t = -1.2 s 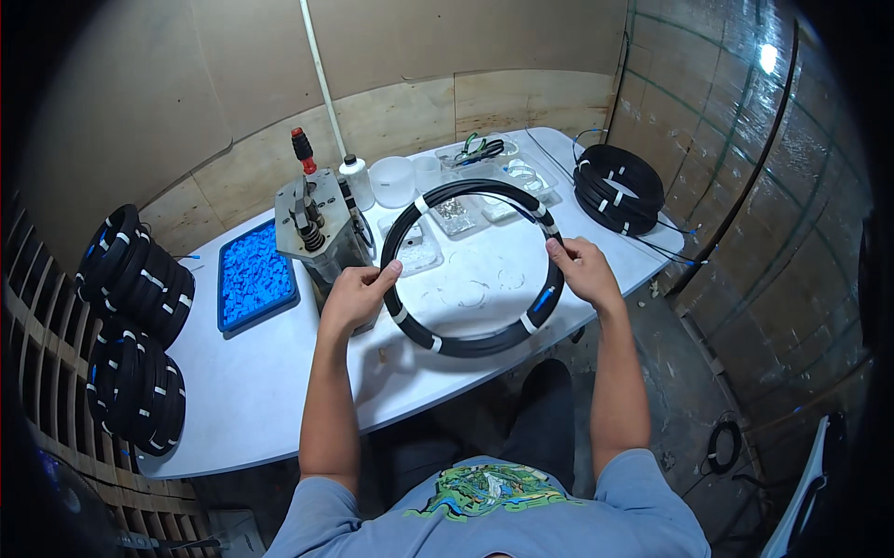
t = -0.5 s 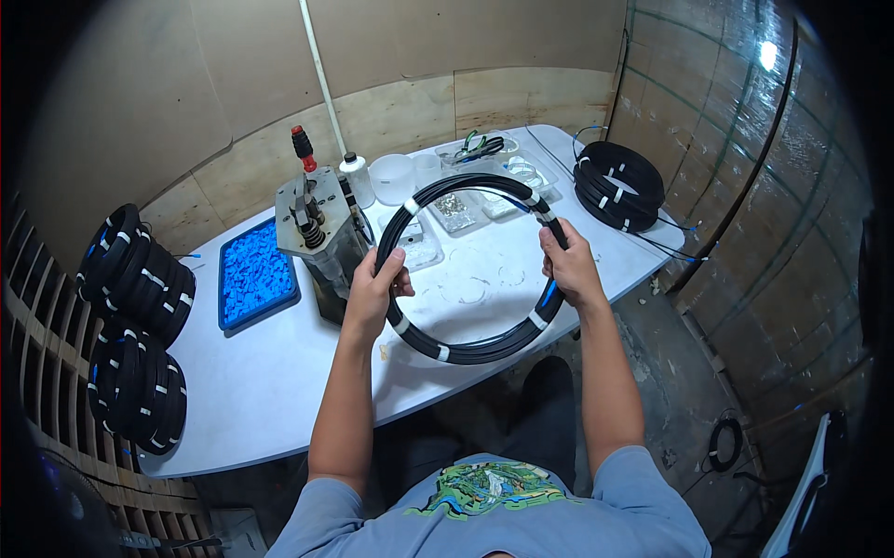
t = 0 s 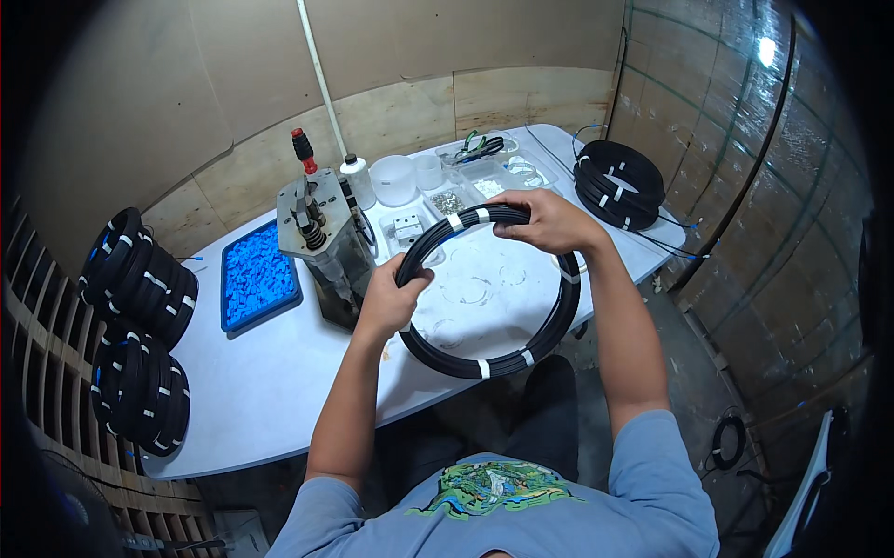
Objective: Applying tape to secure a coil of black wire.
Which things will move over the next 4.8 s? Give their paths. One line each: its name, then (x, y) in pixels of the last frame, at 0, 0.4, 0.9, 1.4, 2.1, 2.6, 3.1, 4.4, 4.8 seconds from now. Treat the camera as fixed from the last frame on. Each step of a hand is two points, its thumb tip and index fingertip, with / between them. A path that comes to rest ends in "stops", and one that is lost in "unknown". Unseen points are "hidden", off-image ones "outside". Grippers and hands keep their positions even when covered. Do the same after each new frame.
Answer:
black wire coil with white tape: (487, 290) (465, 257) (458, 260) (461, 267) (385, 288) (190, 385) (101, 380) (114, 361) (111, 364)
left hand: (432, 278)/(424, 277) (396, 264)/(388, 275) (387, 267)/(381, 281) (399, 262)/(397, 272) (312, 319)/(317, 321) (172, 437)/(160, 425) (96, 428)/(93, 423) (93, 399)/(100, 395) (93, 399)/(101, 395)
right hand: (498, 237)/(487, 211) (532, 224)/(527, 218) (545, 254)/(542, 238) (548, 266)/(535, 268) (498, 252)/(483, 241) (247, 310)/(244, 277) (113, 320)/(117, 292) (127, 302)/(126, 291) (124, 304)/(125, 297)

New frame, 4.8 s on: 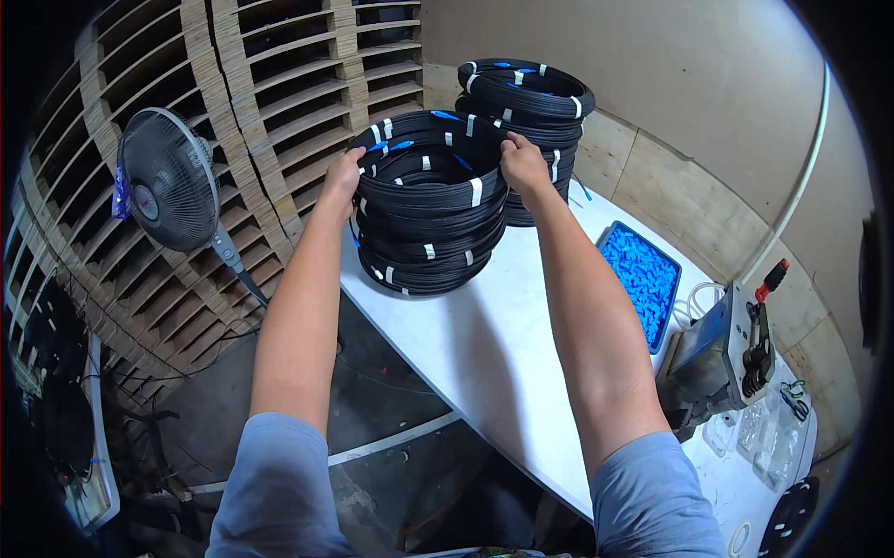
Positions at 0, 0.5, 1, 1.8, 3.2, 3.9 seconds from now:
black wire coil with white tape: (430, 158) (428, 158) (432, 158) (451, 164) hidden hidden
left hand: (362, 148)/(372, 155) (360, 150)/(369, 158) (363, 149)/(373, 156) (432, 146)/(429, 130) (797, 492)/(793, 483) (794, 490)/(792, 484)
right hand: (508, 141)/(508, 135) (504, 142)/(507, 131) (508, 142)/(507, 137) (576, 261)/(574, 247) unknown

